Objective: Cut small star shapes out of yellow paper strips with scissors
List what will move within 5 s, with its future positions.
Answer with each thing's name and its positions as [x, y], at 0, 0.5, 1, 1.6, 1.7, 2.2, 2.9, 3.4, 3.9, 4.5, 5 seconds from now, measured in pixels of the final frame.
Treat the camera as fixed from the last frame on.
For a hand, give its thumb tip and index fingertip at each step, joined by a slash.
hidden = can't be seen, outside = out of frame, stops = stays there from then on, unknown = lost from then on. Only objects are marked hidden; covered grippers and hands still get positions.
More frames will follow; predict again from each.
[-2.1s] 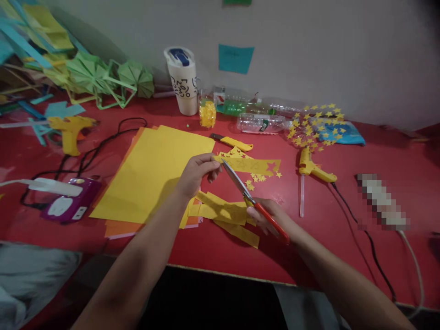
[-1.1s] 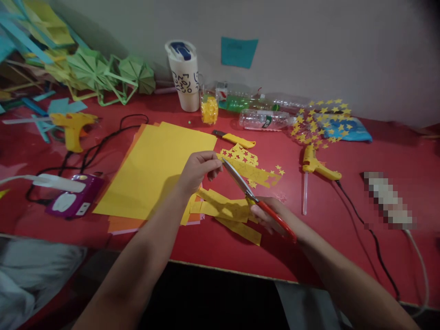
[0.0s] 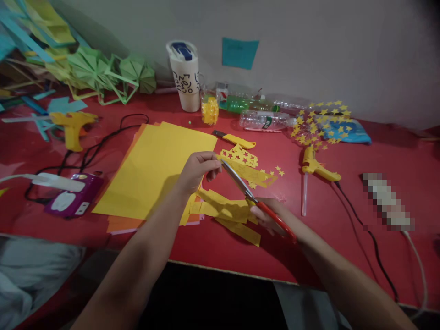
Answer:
yellow paper strip with star cutouts: [249, 172] [249, 155] [249, 153] [247, 151] [246, 151] [251, 154] [246, 176] [226, 173] [227, 175] [227, 176] [222, 176]
left hand: [221, 165]/[218, 172] [221, 162]/[216, 161] [225, 164]/[217, 164] [225, 164]/[218, 165] [225, 164]/[218, 164] [223, 163]/[218, 162] [226, 161]/[220, 165] [220, 160]/[217, 165] [221, 162]/[218, 167] [220, 162]/[218, 167] [218, 164]/[214, 168]

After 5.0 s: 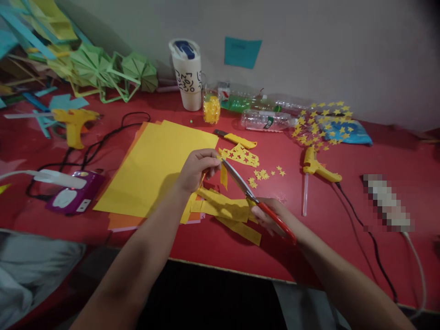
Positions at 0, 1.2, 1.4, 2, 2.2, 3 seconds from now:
yellow paper strip with star cutouts: [224, 175] [219, 162] [222, 165] [237, 184] [241, 186] [246, 175]
left hand: [220, 162]/[216, 167] [220, 156]/[217, 157] [220, 158]/[216, 159] [226, 160]/[218, 165] [227, 161]/[219, 166] [227, 163]/[220, 170]

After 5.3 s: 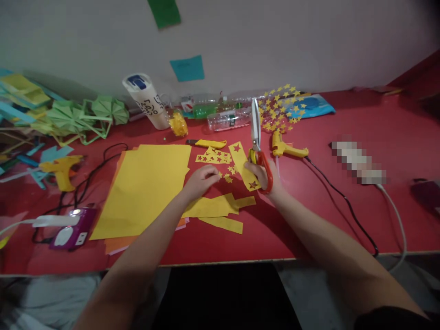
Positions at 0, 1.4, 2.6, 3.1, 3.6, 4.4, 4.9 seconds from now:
red-handled scissors: [257, 149] [239, 167] [226, 187] stops
yellow paper strip with star cutouts: [244, 167] [220, 183] [194, 173] stops
left hand: [222, 176]/[217, 182] [223, 180]/[217, 184] [197, 165]/[193, 170] [197, 165]/[194, 169] [198, 164]/[194, 170] [197, 165]/[192, 171] [192, 161]/[187, 174]
right hand: [241, 164]/[249, 168] [220, 176]/[233, 184] [214, 199]/[235, 199] stops

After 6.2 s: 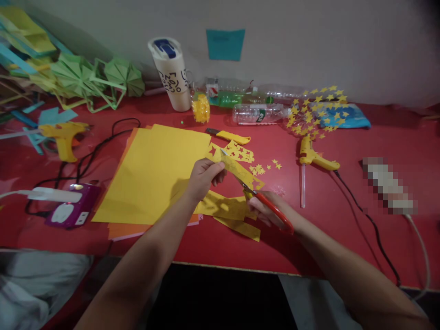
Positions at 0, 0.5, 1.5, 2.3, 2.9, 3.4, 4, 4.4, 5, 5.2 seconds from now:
yellow paper strip with star cutouts: [236, 168] [236, 168] [225, 169] [228, 165] [216, 155] [214, 152] [211, 162] stops
left hand: [227, 164]/[221, 180] [229, 163]/[221, 179] [219, 160]/[217, 165] [230, 170]/[228, 168] [217, 161]/[213, 155] [219, 159]/[213, 161] [216, 166]/[210, 170] [214, 169]/[208, 172] stops
right hand: [239, 201]/[256, 209] [241, 202]/[257, 209] [242, 201]/[260, 208] [243, 197]/[260, 204] [242, 196]/[259, 203] [244, 203]/[262, 206] [245, 203]/[266, 207] stops

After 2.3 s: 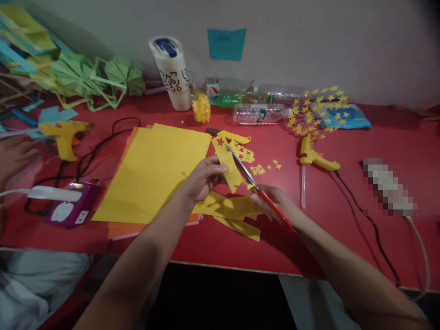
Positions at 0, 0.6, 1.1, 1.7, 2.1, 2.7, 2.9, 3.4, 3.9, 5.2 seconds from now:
yellow paper strip with star cutouts: [229, 165] [217, 154] [214, 152] [211, 161] stops
left hand: [231, 169]/[229, 168] [218, 161]/[213, 154] [220, 158]/[214, 161] [216, 165]/[211, 169] [214, 169]/[208, 172] stops
right hand: [244, 197]/[260, 204] [243, 196]/[260, 203] [245, 202]/[262, 206] stops

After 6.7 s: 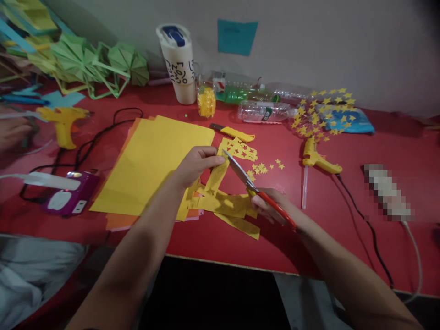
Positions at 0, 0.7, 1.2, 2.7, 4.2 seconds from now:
yellow paper strip with star cutouts: [217, 175] [213, 176] [207, 175] [205, 139] [205, 136]
left hand: [226, 161]/[213, 166] [224, 161]/[211, 168] [223, 161]/[212, 166] [221, 145]/[222, 160] [221, 151]/[219, 163]

